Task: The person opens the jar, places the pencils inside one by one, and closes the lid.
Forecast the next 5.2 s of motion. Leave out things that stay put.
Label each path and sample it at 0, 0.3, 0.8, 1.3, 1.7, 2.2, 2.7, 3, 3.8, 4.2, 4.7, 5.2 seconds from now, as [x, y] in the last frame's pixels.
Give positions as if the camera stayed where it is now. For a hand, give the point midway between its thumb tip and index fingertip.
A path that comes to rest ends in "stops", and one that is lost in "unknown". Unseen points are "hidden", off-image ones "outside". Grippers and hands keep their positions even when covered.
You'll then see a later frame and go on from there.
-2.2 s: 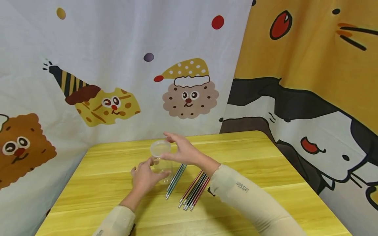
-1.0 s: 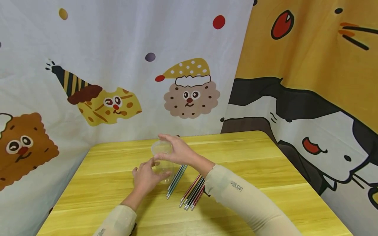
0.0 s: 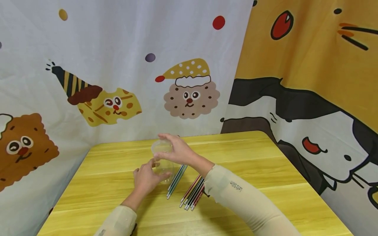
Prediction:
clear round jar lid: [161, 147] [161, 148] [162, 147] [165, 144] [169, 143] [177, 142] [190, 143] [196, 145] [225, 145] [233, 143] [242, 143] [246, 147]
right hand: [156, 145] [156, 144] [157, 144] [160, 140] [166, 139] [173, 138] [188, 140] [195, 141] [225, 142] [233, 140] [243, 139] [248, 143]

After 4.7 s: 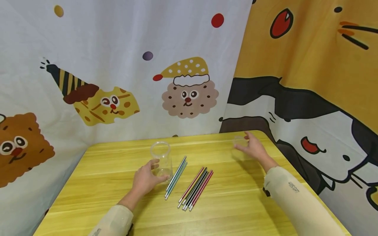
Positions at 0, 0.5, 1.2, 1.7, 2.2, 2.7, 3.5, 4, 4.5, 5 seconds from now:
clear round jar lid: [240, 143] [245, 146] [246, 151] stops
red striped pencil: [202, 190] [202, 190] [202, 190] [202, 190] [202, 190] [202, 190] [209, 182] [236, 181] [224, 162] [209, 136]
right hand: [241, 139] [247, 143] [249, 148] [249, 149] [240, 147] [214, 164] [218, 161] [221, 163] [213, 145] [212, 119]

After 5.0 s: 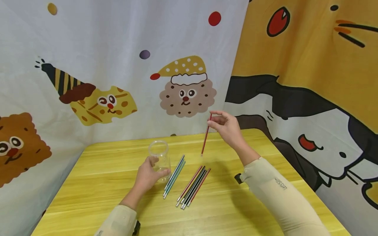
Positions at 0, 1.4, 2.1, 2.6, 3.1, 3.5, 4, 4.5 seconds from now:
red striped pencil: [207, 134] [157, 159] [158, 161] [161, 160] stops
red striped pencil: [200, 187] [200, 187] [200, 187] [200, 187] [200, 187] [199, 186] [215, 183] [231, 177]
right hand: [209, 117] [157, 139] [155, 146] [166, 134] [208, 158] [211, 165] [215, 161] [217, 165]

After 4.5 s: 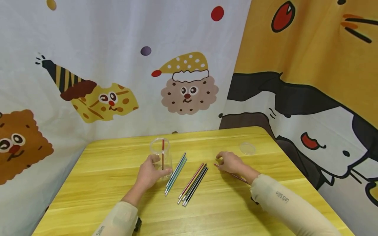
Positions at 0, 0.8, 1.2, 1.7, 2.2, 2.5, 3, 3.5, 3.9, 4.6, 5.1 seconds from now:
red striped pencil: [233, 175] [190, 125] [170, 128] [164, 154] [163, 157] stops
black striped pencil: [197, 187] [197, 187] [197, 187] [197, 187] [197, 187] [197, 187] [197, 187] [197, 187] [196, 187] [217, 179] [226, 161]
left hand: [165, 165] [162, 161] [164, 160] [164, 160] [164, 160] [165, 160] [165, 161] [165, 160] [168, 157] stops
right hand: [218, 163] [194, 106] [173, 109] [163, 131] [160, 135] [159, 137] [159, 135] [195, 141] [211, 161] [217, 161] [215, 149]

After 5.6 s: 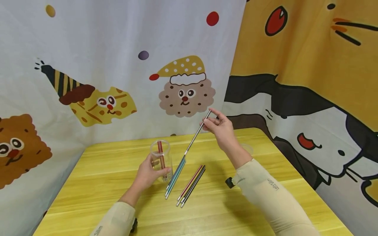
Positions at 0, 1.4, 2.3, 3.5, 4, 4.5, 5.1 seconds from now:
black striped pencil: [197, 132] [164, 156] [161, 159] stops
black striped pencil: [194, 187] [194, 187] [194, 187] [194, 187] [194, 187] [194, 185] [203, 175]
right hand: [207, 114] [161, 138] [158, 141] [170, 133] [198, 146] [208, 161] [212, 157]

